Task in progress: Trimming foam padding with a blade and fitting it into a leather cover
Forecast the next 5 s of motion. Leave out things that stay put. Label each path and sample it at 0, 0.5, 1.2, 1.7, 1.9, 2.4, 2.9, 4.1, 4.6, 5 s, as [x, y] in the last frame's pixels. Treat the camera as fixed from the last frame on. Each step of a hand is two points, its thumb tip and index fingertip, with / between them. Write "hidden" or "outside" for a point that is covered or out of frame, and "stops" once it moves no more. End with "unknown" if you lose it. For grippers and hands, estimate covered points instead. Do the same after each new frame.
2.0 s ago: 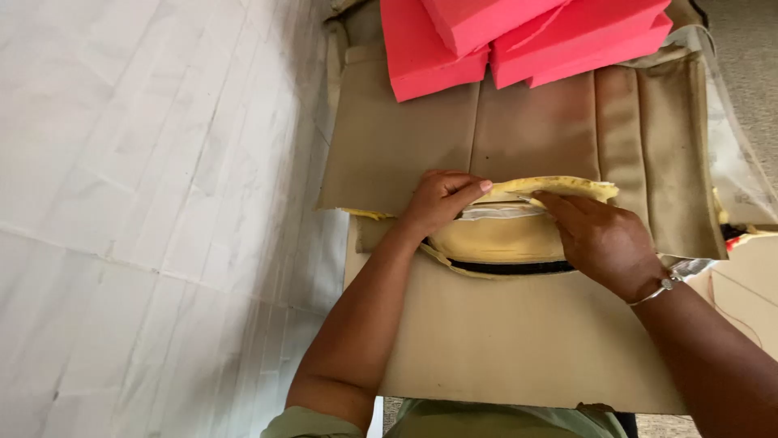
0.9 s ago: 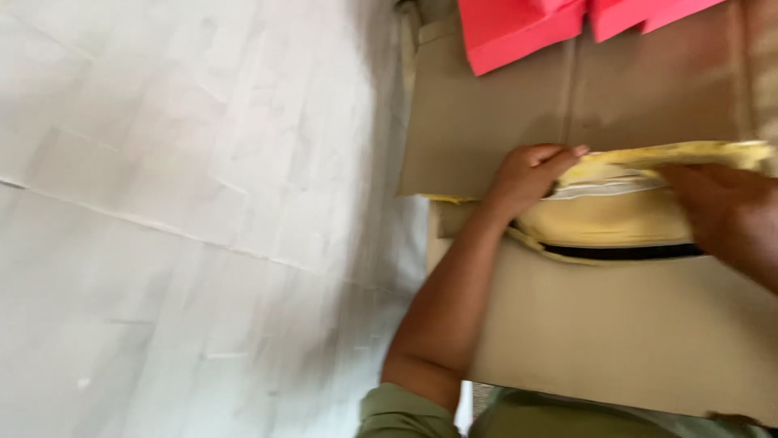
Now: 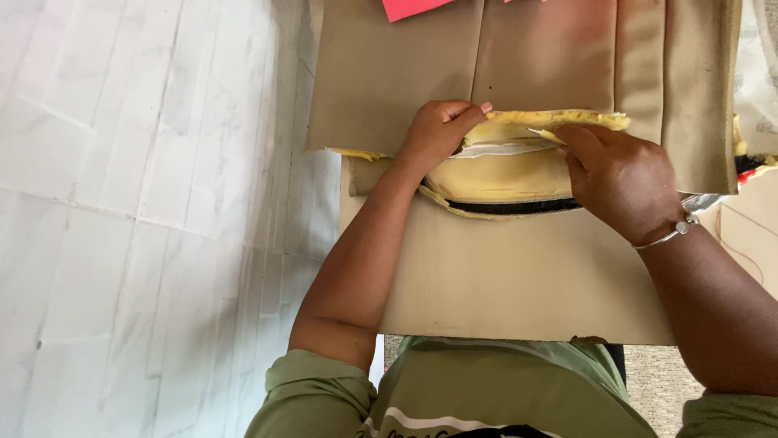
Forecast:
yellow utility knife: [551, 136] [550, 137] [548, 144] [536, 127] [542, 136] [544, 130] [551, 134] [552, 193] [580, 129] [579, 130]
tan foam-lined leather seat cover: [517, 75] [527, 72] [522, 74] [518, 76] [521, 81] [521, 79] [523, 82] [534, 66] stops
left hand: [491, 109]/[454, 128] [495, 121]/[484, 136] [499, 112]/[498, 116] [501, 113]/[493, 116] [500, 112]/[496, 114] [503, 112]/[496, 115] [503, 115]/[497, 117] [502, 112]/[499, 109] [503, 119]/[501, 97] [504, 119]/[503, 96]
right hand: [577, 151]/[559, 129] [573, 149]/[558, 135] [579, 148]/[565, 148] [574, 136]/[550, 119] [585, 135]/[552, 122] [586, 138]/[553, 117] [583, 137]/[562, 125] [562, 188]/[574, 186] [569, 140]/[580, 118] [575, 140]/[587, 116]

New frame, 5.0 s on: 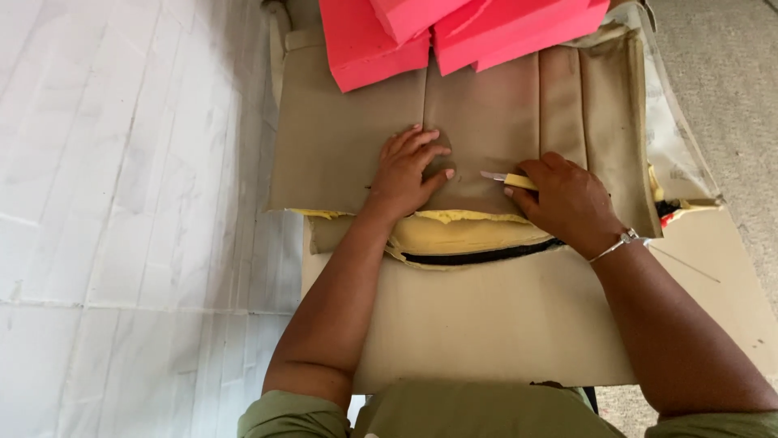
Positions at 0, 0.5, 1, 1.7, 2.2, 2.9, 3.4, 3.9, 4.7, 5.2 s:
yellow utility knife: [517, 181] [511, 192] [516, 206] [517, 186] [522, 197] [527, 218] [539, 195] [536, 201] [543, 186] [538, 190]
left hand: [450, 172]/[448, 151] [462, 202]/[463, 175] [461, 170]/[454, 173] [470, 177]/[465, 187] [470, 193]/[468, 197] [487, 207]/[479, 203] [484, 193]/[478, 199] [485, 192]/[475, 197] [482, 181]/[474, 188] [483, 183]/[474, 188]
right hand: [514, 191]/[522, 168] [509, 205]/[507, 177] [518, 219]/[506, 192] [542, 192]/[516, 176] [544, 200]/[521, 185] [549, 219]/[523, 210] [575, 195]/[539, 184] [572, 204]/[539, 192] [571, 189]/[547, 175] [575, 192]/[540, 178]

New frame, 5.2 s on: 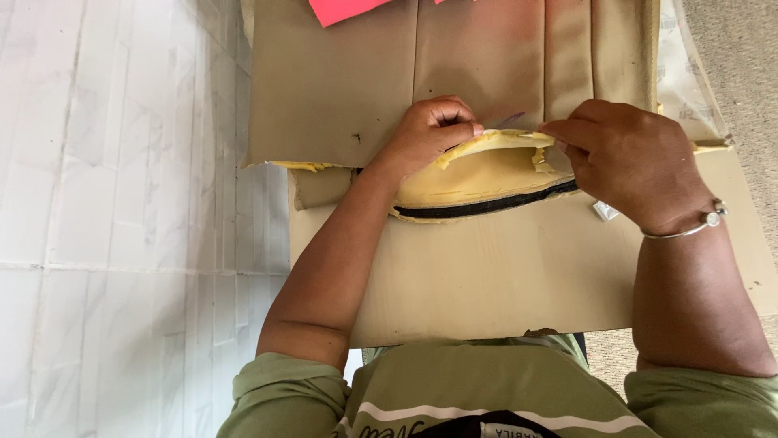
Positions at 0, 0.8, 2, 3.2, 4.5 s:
yellow utility knife: [541, 136] [550, 145] [528, 150] [535, 152] [539, 155]
left hand: [481, 130]/[472, 137] [485, 149]/[487, 156] [490, 140]/[489, 144] [491, 140]/[489, 145] [495, 147]/[494, 153]
right hand: [580, 137]/[543, 123] [582, 146]/[550, 135] [569, 146]/[533, 141] [582, 150]/[544, 148] [589, 159]/[549, 152]

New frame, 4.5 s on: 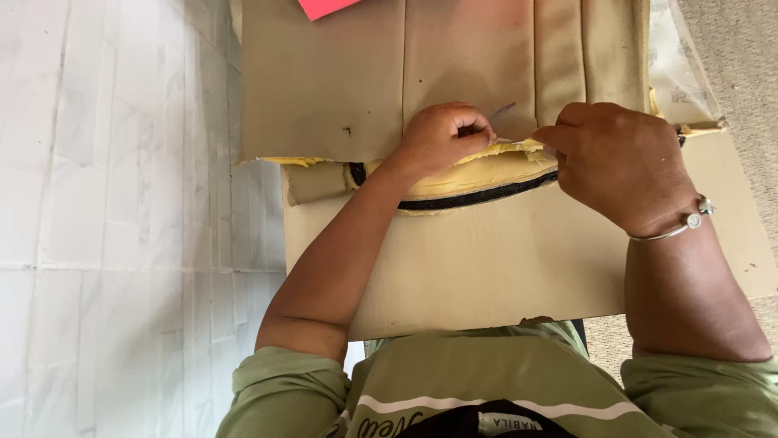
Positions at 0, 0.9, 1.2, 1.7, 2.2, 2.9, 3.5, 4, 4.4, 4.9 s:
yellow utility knife: [532, 144] [538, 142] [537, 146] [544, 139] [550, 136] [555, 143] [554, 136] [566, 139] stops
left hand: [488, 137]/[488, 143] [487, 134]/[491, 137] [504, 143]/[498, 142] [497, 128]/[488, 135] [499, 131]/[492, 136] [502, 138]/[501, 141] [503, 134]/[503, 138] [500, 134]/[500, 139] stops
right hand: [582, 146]/[543, 140] [586, 150]/[552, 144] [591, 150]/[552, 141] [592, 144]/[558, 139] [596, 136]/[557, 129] [596, 139]/[560, 136] [600, 137]/[562, 134] [602, 139]/[569, 132] [606, 134]/[568, 130] [600, 136]/[565, 131]

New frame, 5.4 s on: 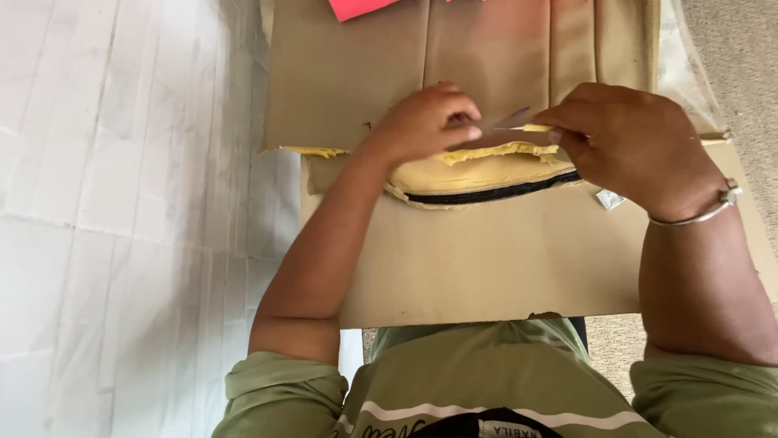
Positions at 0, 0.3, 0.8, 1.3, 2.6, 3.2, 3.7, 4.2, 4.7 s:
yellow utility knife: [535, 128] [499, 145] [522, 130] [499, 148] [446, 143] [441, 148] [443, 140] [447, 138] [435, 145]
tan foam-lined leather seat cover: [462, 67] [463, 69] [467, 67] [472, 77] [473, 86] stops
left hand: [475, 137]/[474, 127] [424, 176]/[435, 134] [408, 177]/[427, 102] [415, 158]/[419, 144] [416, 142]/[412, 137] stops
right hand: [563, 134]/[534, 119] [509, 155]/[487, 133] [554, 129]/[506, 112] [525, 153]/[509, 155] [475, 138]/[455, 141] [457, 142]/[440, 140] [476, 129]/[448, 136] [487, 131]/[457, 135] [448, 138]/[435, 135]

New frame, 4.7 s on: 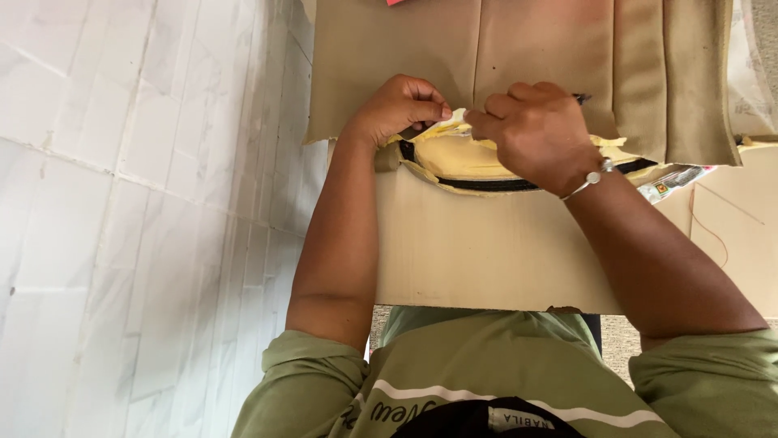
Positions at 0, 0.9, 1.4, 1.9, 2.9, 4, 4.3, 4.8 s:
yellow utility knife: [469, 124] [465, 124] [463, 127] [469, 120] [488, 122] [484, 115] stops
right hand: [484, 118]/[470, 114] [490, 118]/[470, 118] [498, 116]/[469, 119] [485, 110]/[478, 116] [527, 115]/[494, 112] [532, 106]/[488, 107] [516, 111]/[488, 111] [533, 111]/[491, 108]

